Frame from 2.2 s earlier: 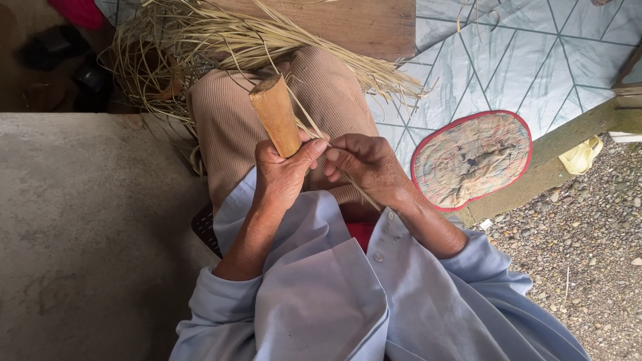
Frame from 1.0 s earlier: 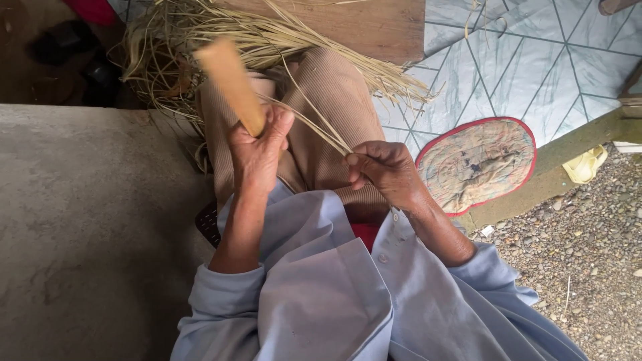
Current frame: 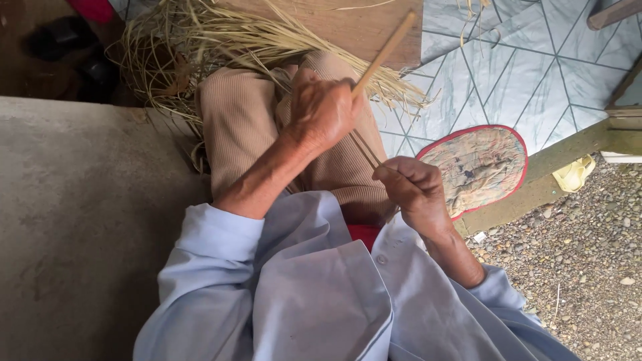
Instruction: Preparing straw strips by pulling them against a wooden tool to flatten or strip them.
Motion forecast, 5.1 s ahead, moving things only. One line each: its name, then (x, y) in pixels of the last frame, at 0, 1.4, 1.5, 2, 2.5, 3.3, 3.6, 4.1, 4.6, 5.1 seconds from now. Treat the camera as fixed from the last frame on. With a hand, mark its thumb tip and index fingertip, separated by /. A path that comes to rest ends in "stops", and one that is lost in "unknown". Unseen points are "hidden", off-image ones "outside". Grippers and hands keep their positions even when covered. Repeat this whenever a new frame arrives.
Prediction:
flat wooden tool: (363, 82) (274, 36) (234, 7) (402, 146) (299, 34) (402, 107) (309, 35) (353, 82) (384, 108) (319, 55)
small bunch of straw strips: (356, 138) (332, 118) (322, 113) (329, 116) (348, 131) (381, 150) (367, 136) (355, 123) (307, 112) (349, 135)
left hand: (362, 96)/(347, 108) (292, 26)/(286, 43) outside/(251, 23) (397, 159)/(392, 162) (308, 38)/(292, 51) (396, 121)/(384, 122) (318, 39)/(308, 58) (365, 98)/(344, 112) (386, 117)/(365, 128) (326, 61)/(309, 81)
right hand: (380, 170)/(376, 182) (383, 190)/(380, 201) (394, 205)/(391, 217) (381, 169)/(402, 187) (425, 214)/(421, 224) (401, 183)/(398, 197) (456, 231)/(456, 218) (388, 140)/(396, 109) (363, 148)/(369, 165) (403, 188)/(403, 206)

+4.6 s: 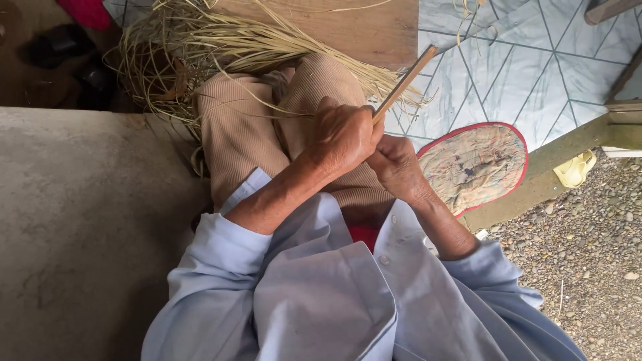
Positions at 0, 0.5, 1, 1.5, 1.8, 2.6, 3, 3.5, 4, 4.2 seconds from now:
flat wooden tool: (383, 108) (317, 58) (364, 160) (321, 82) (237, 19) (350, 67) (328, 62) (373, 93) (353, 88) (374, 104)
small bunch of straw strips: (306, 114) (348, 137) (384, 155) (363, 136) (331, 116) (357, 137) (350, 139) (375, 155) (353, 142) (373, 151)
left hand: (385, 118)/(364, 129) (324, 63)/(307, 83) (385, 153)/(383, 140) (343, 75)/(325, 71) outside/(252, 28) (356, 91)/(340, 92) (338, 78)/(319, 98) (365, 105)/(361, 116) (361, 102)/(346, 121) (381, 115)/(360, 127)
right hand: (363, 149)/(370, 166) (404, 189)/(405, 207) (393, 167)/(395, 179) (390, 175)/(389, 192) (406, 193)/(403, 211) (401, 191)/(395, 202) (393, 183)/(390, 193) (400, 194)/(396, 206) (407, 152)/(414, 123) (357, 152)/(362, 145)

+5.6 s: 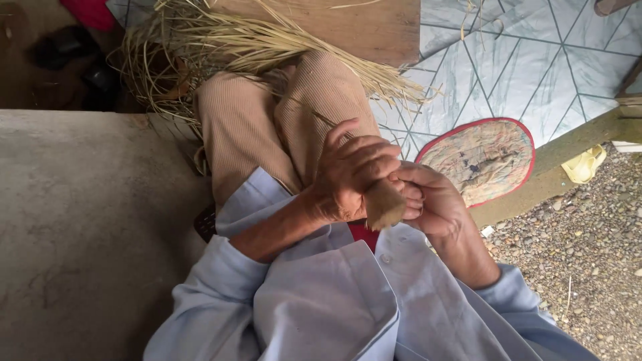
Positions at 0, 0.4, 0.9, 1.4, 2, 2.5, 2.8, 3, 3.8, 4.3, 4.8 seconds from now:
flat wooden tool: (377, 193) (264, 79) (372, 119) (316, 53) (410, 166) (297, 57) (361, 105) (360, 107) (311, 70) (261, 117) (196, 68)
small bunch of straw strips: (331, 123) (332, 133) (368, 167) (353, 146) (332, 133) (361, 147) (381, 157) (394, 163) (349, 149) (383, 158) (364, 159)
left hand: (399, 185)/(390, 165) (289, 64)/(268, 64) (369, 126)/(344, 141) (324, 73)/(307, 79) (413, 173)/(391, 174) (309, 60)/(296, 85) (377, 119)/(348, 130) (374, 120)/(347, 129) (310, 76)/(303, 78) (286, 103)/(298, 115) (229, 66)/(200, 83)
right hand: (396, 175)/(405, 180) (392, 189)/(392, 206) (387, 187)/(387, 202) (412, 207)/(405, 223) (392, 189)/(395, 202) (517, 169)/(529, 183) (377, 130)/(369, 137) (363, 138)/(356, 156) (370, 170)/(372, 179) (381, 165)/(382, 176) (382, 178)/(380, 189)

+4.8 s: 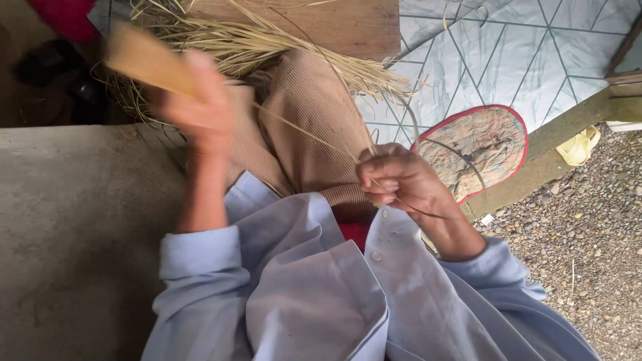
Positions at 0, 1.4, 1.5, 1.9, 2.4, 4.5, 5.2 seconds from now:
flat wooden tool: (169, 72) (85, 97) (81, 98) (234, 48) (257, 13) (221, 127) (31, 132)
small bunch of straw strips: (346, 153) (228, 57) (228, 24) (285, 32) (275, 36) hidden hidden
right hand: (366, 172)/(365, 182) (373, 88)/(376, 96) (363, 73)/(370, 84) (297, 57)/(293, 49) (352, 61)/(349, 68) outside (414, 112)/(424, 128)

